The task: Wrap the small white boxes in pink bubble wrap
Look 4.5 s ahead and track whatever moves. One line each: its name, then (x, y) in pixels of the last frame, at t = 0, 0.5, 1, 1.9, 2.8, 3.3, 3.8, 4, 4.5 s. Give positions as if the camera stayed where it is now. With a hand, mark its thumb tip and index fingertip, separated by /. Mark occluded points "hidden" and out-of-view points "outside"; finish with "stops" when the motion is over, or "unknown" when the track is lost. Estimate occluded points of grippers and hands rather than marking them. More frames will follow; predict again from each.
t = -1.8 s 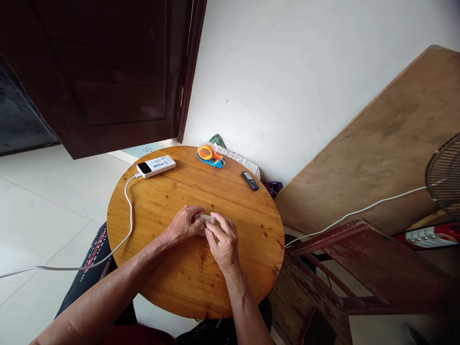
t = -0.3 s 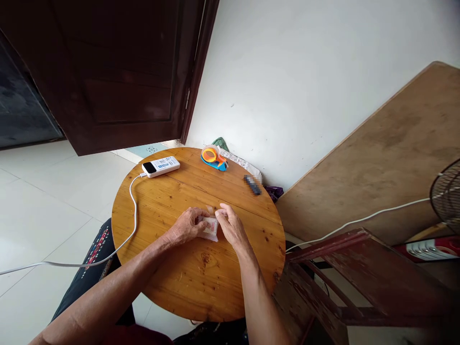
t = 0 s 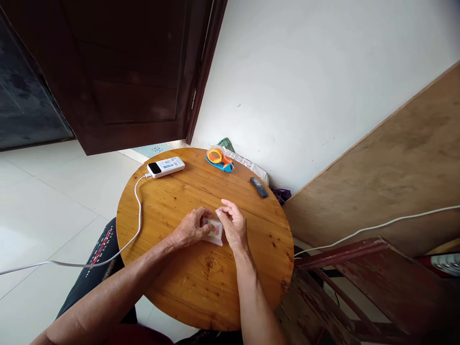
pink bubble wrap sheet: (213, 231) (209, 233) (211, 231) (219, 225) (220, 228) (218, 217) (218, 220) (218, 231) (213, 238)
left hand: (208, 227)/(211, 217) (207, 224)/(210, 217) (201, 219)/(203, 220) (213, 220)/(212, 208) (206, 210)/(204, 202) (188, 206)/(190, 202) (206, 212)/(207, 203) (205, 208)/(205, 219) (196, 228)/(207, 219)
right hand: (218, 210)/(219, 201) (219, 236)/(210, 224) (221, 231)/(215, 216) (240, 185)/(236, 180) (240, 224)/(239, 218) (246, 223)/(247, 217) (229, 235)/(224, 226) (220, 285)/(212, 281) (216, 240)/(216, 221)

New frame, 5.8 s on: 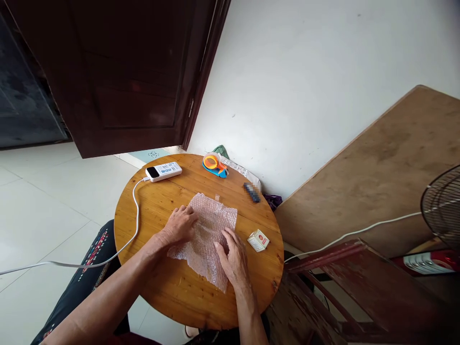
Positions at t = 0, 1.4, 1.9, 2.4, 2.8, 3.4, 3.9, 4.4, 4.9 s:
pink bubble wrap sheet: (204, 238) (206, 233) (203, 234) (206, 232) (209, 221) (211, 219) (213, 217) (206, 215) (204, 215)
small white box with red logo: (259, 241) (209, 230) (207, 229) (207, 229) (207, 229) (209, 230) hidden hidden hidden
left hand: (188, 227)/(197, 223) (196, 262)/(202, 255) (187, 272)/(191, 267) (179, 256)/(189, 251) (199, 223)/(200, 224) (205, 223)/(201, 226) (205, 222)/(201, 224) (183, 217)/(181, 211) (191, 220)/(193, 221)
right hand: (218, 241)/(219, 229) (212, 239)/(213, 221) (219, 244)/(217, 235) (217, 264)/(209, 256) (226, 230)/(224, 240) (224, 231)/(224, 238) (218, 236)/(209, 228) (208, 233)/(201, 223) (207, 234)/(200, 225)

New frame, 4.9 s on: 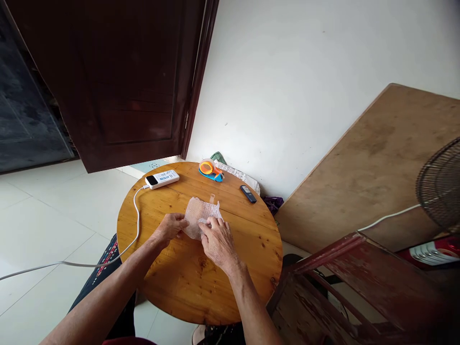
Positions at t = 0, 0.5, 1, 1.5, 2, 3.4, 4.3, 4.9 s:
pink bubble wrap sheet: (201, 217) (214, 224) (217, 224) (212, 214) (210, 213) (213, 219) (210, 218) (207, 229)
left hand: (189, 223)/(191, 223) (202, 236)/(203, 238) (205, 235)/(208, 230) (207, 234)/(210, 232) (208, 228)/(209, 221) (208, 235)/(216, 229) (205, 233)/(212, 226) (204, 232)/(205, 212)
right hand: (205, 235)/(198, 226) (227, 235)/(224, 223) (224, 235)/(226, 227) (213, 224)/(210, 220) (211, 238)/(206, 216) (220, 210)/(222, 208) (212, 209)/(213, 210) (212, 227)/(209, 228)

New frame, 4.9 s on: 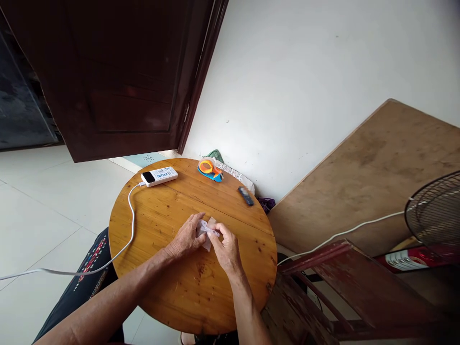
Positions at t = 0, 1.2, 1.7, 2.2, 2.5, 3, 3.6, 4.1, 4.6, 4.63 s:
pink bubble wrap sheet: (206, 232) (203, 241) (206, 241) (206, 239) (206, 239) (205, 242) (205, 240) stops
left hand: (203, 235)/(204, 214) (201, 246)/(211, 232) (206, 237)/(201, 241) (205, 241)/(212, 224) (206, 241)/(207, 218) (207, 241)/(207, 219) (208, 237)/(208, 221) (203, 232)/(205, 220) stops
right hand: (212, 232)/(209, 232) (209, 249)/(204, 241) (204, 249)/(207, 232) (207, 239)/(205, 223) (211, 223)/(208, 229) (208, 222)/(208, 231) (210, 219)/(209, 225) (210, 227)/(208, 229) stops

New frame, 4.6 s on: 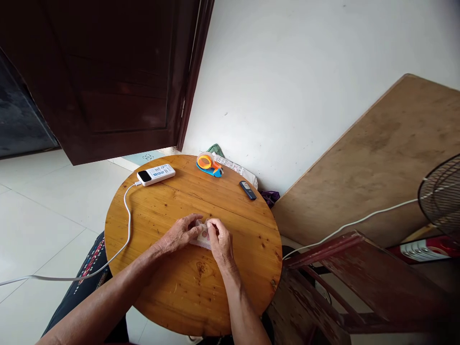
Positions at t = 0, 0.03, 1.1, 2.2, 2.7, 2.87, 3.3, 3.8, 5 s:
left hand: (202, 227)/(203, 218) (201, 228)/(203, 218) (203, 230)/(205, 224) (204, 229)/(204, 228) stops

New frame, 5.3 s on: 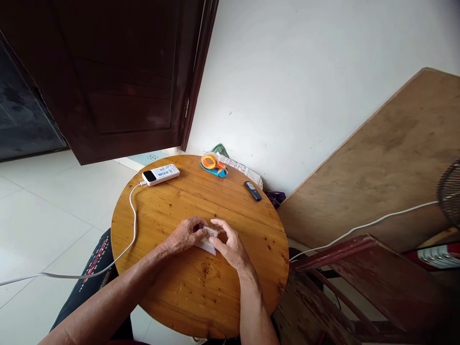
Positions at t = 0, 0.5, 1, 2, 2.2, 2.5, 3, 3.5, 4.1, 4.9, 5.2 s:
pink bubble wrap sheet: (207, 241) (208, 241) (212, 244) (205, 251) (203, 247) (201, 245) (201, 246) (204, 241) (205, 236) (210, 235) (210, 236)
left hand: (205, 231)/(207, 229) (207, 232)/(209, 231) (211, 242)/(214, 227) (210, 237)/(211, 234) (206, 231)/(207, 227) (203, 229)/(206, 226) (203, 228)/(204, 223) (202, 226)/(204, 221) (200, 225)/(202, 220) (205, 229)/(203, 226) (200, 230)/(202, 231)
right hand: (212, 237)/(211, 221) (215, 227)/(211, 229) (226, 222)/(222, 222) (239, 218)/(236, 215) (234, 219)/(230, 219) (220, 224)/(220, 223) (209, 230)/(213, 224) (223, 223)/(218, 228) (217, 225)/(219, 231) (220, 228)/(214, 224) (221, 227)/(216, 225)

